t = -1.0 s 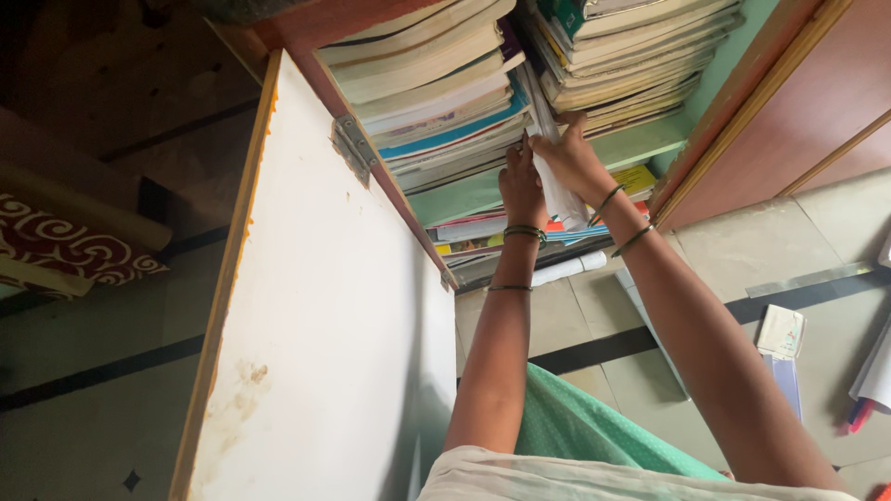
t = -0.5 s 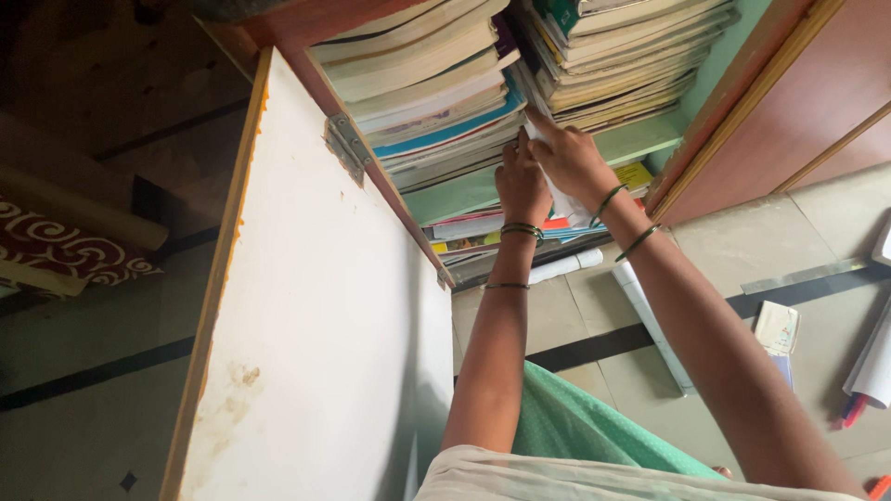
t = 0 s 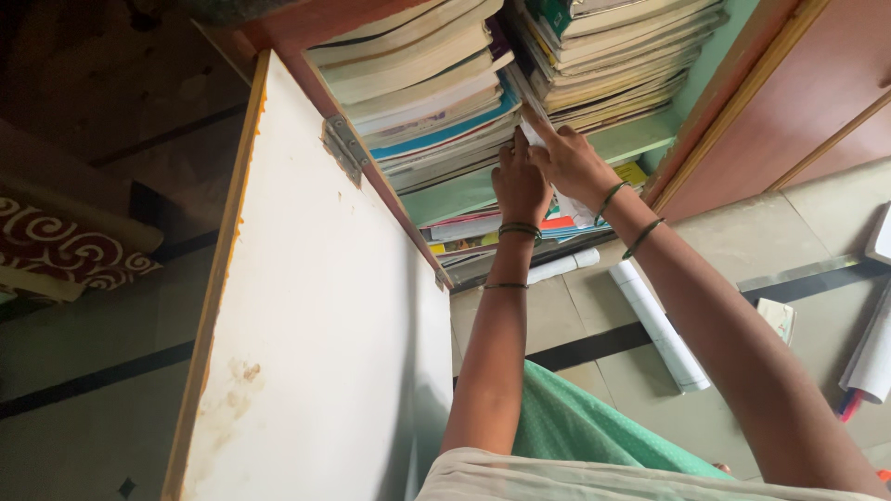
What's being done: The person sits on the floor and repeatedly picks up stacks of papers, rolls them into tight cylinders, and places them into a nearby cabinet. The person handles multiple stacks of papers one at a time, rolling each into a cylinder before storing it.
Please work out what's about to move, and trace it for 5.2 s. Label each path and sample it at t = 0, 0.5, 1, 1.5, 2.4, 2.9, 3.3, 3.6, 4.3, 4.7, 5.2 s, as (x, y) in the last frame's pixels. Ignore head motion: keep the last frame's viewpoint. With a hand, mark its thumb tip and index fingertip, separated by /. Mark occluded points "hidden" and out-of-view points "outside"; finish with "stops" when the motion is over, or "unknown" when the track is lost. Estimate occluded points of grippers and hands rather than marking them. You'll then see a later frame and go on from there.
rolled white paper bundle: (537, 134) (533, 114) (518, 88) (508, 90) (522, 121) (513, 95) (518, 98) (518, 123) (519, 117) (518, 115) (526, 113)
left hand: (543, 167)/(534, 148) (545, 163)/(532, 144) (536, 169)/(526, 132) (526, 176)/(523, 144) (540, 165)/(521, 131) (540, 162)/(521, 133) (542, 163)/(529, 135) (539, 161)/(526, 137) (534, 168)/(528, 142) stops
right hand: (532, 152)/(526, 103) (534, 149)/(528, 107) (519, 128)/(524, 93) (513, 125)/(518, 81) (526, 173)/(538, 116) (514, 131)/(526, 85) (522, 141)/(533, 98) (515, 147)/(527, 100) (526, 139)/(526, 93) (532, 132)/(520, 91) (557, 167)/(559, 112)

